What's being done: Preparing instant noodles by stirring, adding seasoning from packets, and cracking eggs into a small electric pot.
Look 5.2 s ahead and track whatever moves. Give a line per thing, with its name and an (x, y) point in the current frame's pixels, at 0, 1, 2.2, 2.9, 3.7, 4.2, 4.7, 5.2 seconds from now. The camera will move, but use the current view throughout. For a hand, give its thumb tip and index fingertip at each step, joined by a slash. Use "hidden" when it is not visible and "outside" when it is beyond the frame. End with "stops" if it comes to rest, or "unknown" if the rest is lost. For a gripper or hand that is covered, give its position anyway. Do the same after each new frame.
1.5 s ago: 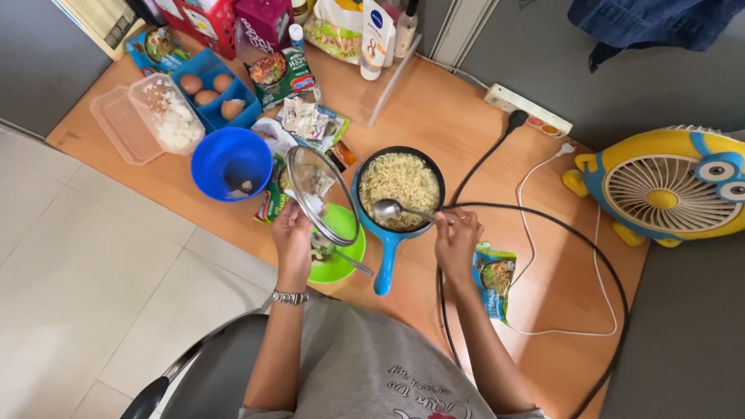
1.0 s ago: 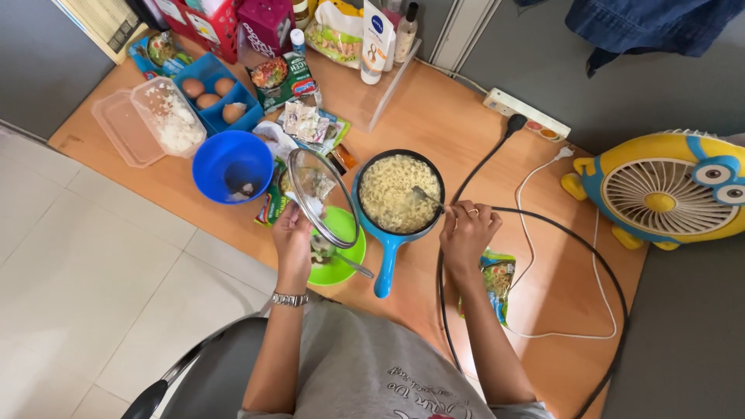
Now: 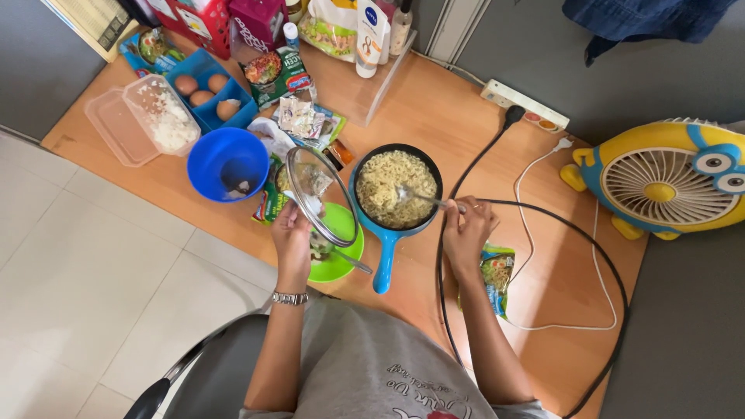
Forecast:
metal spoon: (424, 198) (426, 185) (413, 197) (408, 211) (432, 207) (433, 197) (410, 202) (442, 182)
right hand: (450, 201)/(443, 211) (443, 187)/(439, 198) (432, 194)/(433, 206) (432, 210)/(433, 220) (443, 203)/(441, 217) (454, 197)/(443, 206) (423, 203)/(425, 215) (455, 190)/(457, 201)

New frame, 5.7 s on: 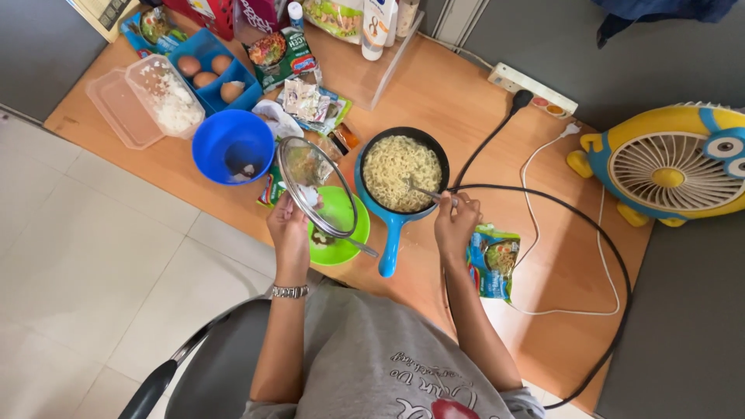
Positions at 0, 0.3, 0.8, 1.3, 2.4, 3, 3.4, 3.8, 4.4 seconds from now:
round glass pot lid with blue knob: (317, 187) (298, 205) (259, 196) (216, 163) (168, 147) (172, 147) (181, 142) stops
metal spoon: (428, 193) (419, 180) (429, 185) (430, 183) (433, 179) (426, 188) (408, 199) (409, 200) (422, 186)
left hand: (304, 195)/(301, 181) (283, 213)/(283, 201) (242, 199)/(251, 195) (197, 167)/(208, 162) (149, 149)/(167, 144) (153, 151)/(171, 146) (161, 145)/(178, 141) stops
right hand: (447, 193)/(440, 206) (452, 187)/(448, 197) (446, 186)/(445, 197) (461, 193)/(457, 203) (465, 192)/(454, 201) (432, 191)/(428, 191) (415, 211)/(413, 210) (433, 214)/(427, 222) (440, 193)/(438, 206)

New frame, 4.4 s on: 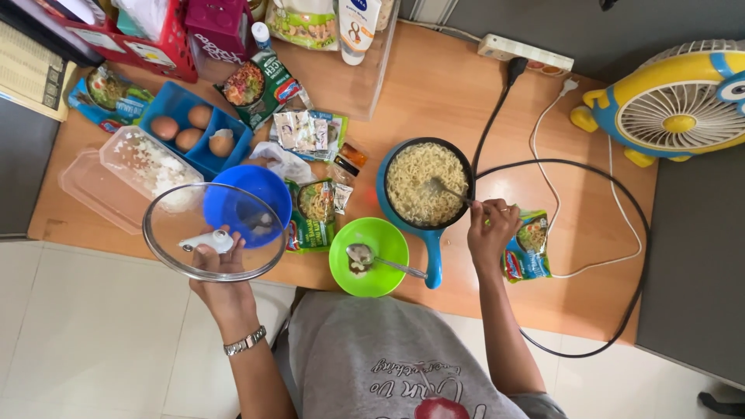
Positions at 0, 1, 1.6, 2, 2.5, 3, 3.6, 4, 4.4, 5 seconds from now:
round glass pot lid with blue knob: (214, 232) (213, 228) (210, 233) (217, 228) (221, 225) (222, 223) (228, 219) (237, 216) (275, 202) (420, 215)
metal spoon: (454, 194) (455, 193) (475, 180) (455, 202) (460, 194) (462, 204) (466, 206) (478, 203) (481, 206) (552, 262)
left hand: (197, 243)/(207, 228) (196, 240)/(207, 224) (194, 244)/(204, 229) (201, 240)/(212, 224) (206, 235)/(216, 220) (208, 234)/(219, 220) (213, 229)/(224, 214) (223, 225)/(233, 212) (261, 210)/(271, 198) (425, 213)/(419, 200)
right hand: (476, 199)/(475, 211) (475, 198)/(472, 211) (488, 198)/(487, 199) (473, 212)/(466, 219) (471, 211)/(475, 211) (499, 212)/(490, 218) (495, 220)/(490, 227) (488, 219)/(485, 220) (517, 233)/(502, 247) (562, 296)/(553, 285)

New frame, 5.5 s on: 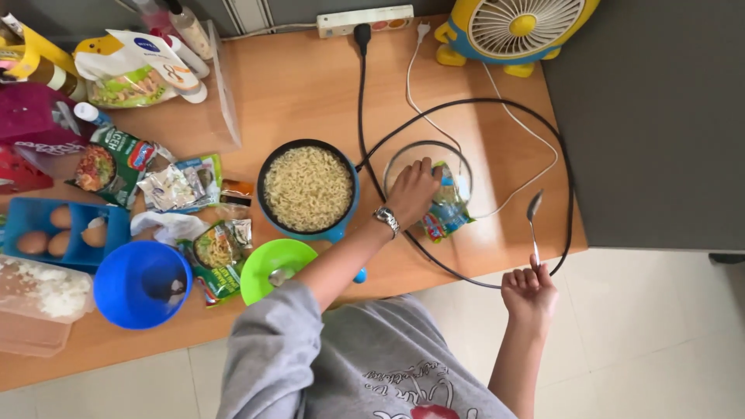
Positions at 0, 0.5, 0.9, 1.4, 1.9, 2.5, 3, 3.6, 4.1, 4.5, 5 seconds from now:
metal spoon: (533, 229) (500, 230) (467, 221) (448, 220) (443, 229) stops
whole brown egg: (63, 216) (63, 216) (63, 216) (63, 216) (63, 216) (63, 216) (70, 216) (43, 216) (133, 251) (180, 270) (117, 277)
left hand: (428, 196)/(436, 170) (421, 183)/(425, 179) (425, 186)/(422, 158) (217, 265)/(231, 253) (78, 359)/(92, 349) (53, 234)/(51, 217) (76, 225)/(61, 208) (56, 221)/(26, 206) (118, 256)/(127, 249) (164, 275)/(183, 252) (111, 289)/(112, 260)
right hand: (545, 265)/(534, 254) (520, 257)/(508, 251) (470, 249)/(467, 242) (473, 230)/(468, 222) (469, 238)/(470, 229) (462, 251)/(477, 227) (471, 293)/(488, 283) (459, 270)/(475, 255) (264, 252)/(253, 220) (163, 309)/(155, 232) (231, 282)/(242, 222)

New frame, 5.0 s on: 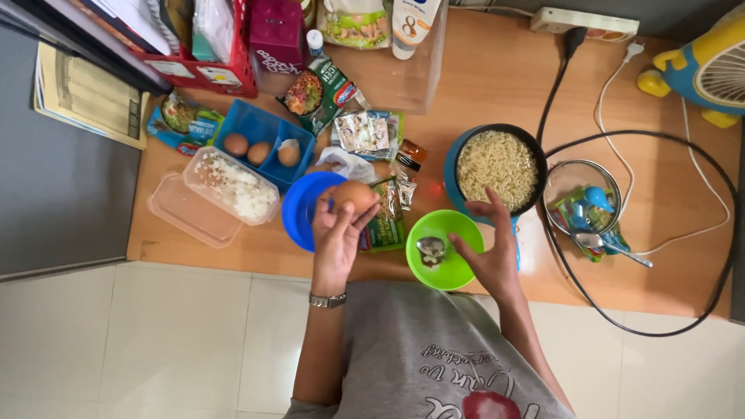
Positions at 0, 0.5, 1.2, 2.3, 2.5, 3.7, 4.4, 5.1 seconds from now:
metal spoon: (611, 248) (611, 248) (607, 253) (606, 255) (609, 254) (596, 220) (562, 178) (525, 197)
whole brown egg: (354, 198) (304, 199) (287, 206) (267, 150) (256, 128) stops
left hand: (351, 207)/(340, 181) (298, 209)/(291, 202) (282, 214)/(281, 214) (274, 149)/(254, 143) (267, 128)/(243, 122) (338, 193)/(328, 180) (384, 242)/(381, 225) (387, 237)/(384, 225)
right hand: (449, 236)/(492, 185) (590, 249)/(624, 232) (606, 265)/(631, 245) (618, 265)/(629, 252) (622, 266)/(627, 257) (631, 236)/(625, 237) (601, 200)/(590, 191) (557, 197)/(542, 194)

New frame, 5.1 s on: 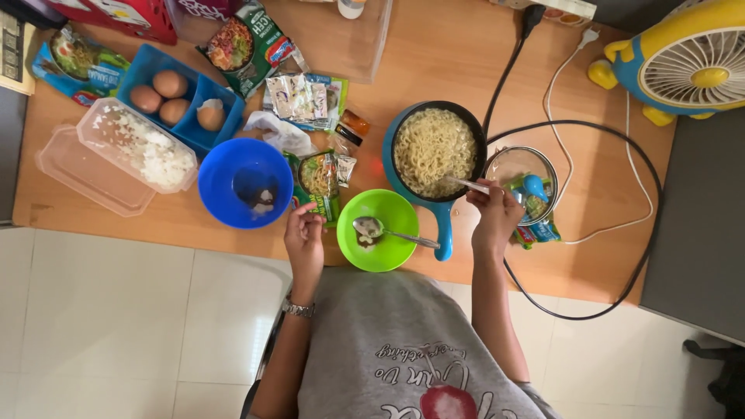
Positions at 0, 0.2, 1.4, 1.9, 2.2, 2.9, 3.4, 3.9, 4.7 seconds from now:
metal spoon: (464, 183) (476, 167) (478, 163) (445, 175) (456, 178) (459, 178) (489, 171) (469, 178) (483, 182)
left hand: (316, 217)/(314, 204) (317, 212)/(316, 199) (325, 212)/(327, 197) (325, 210)/(327, 198) (326, 209)/(327, 197) (353, 202)/(360, 201) (375, 208)/(381, 207) (371, 217)/(376, 213) (364, 228)/(366, 215)
right hand: (494, 185)/(480, 181) (511, 177)/(496, 170) (522, 175)/(506, 169) (478, 186)/(464, 184) (482, 189)/(472, 184) (476, 193)/(468, 183) (502, 195)/(494, 182) (483, 193)/(473, 183) (494, 202)/(490, 191)

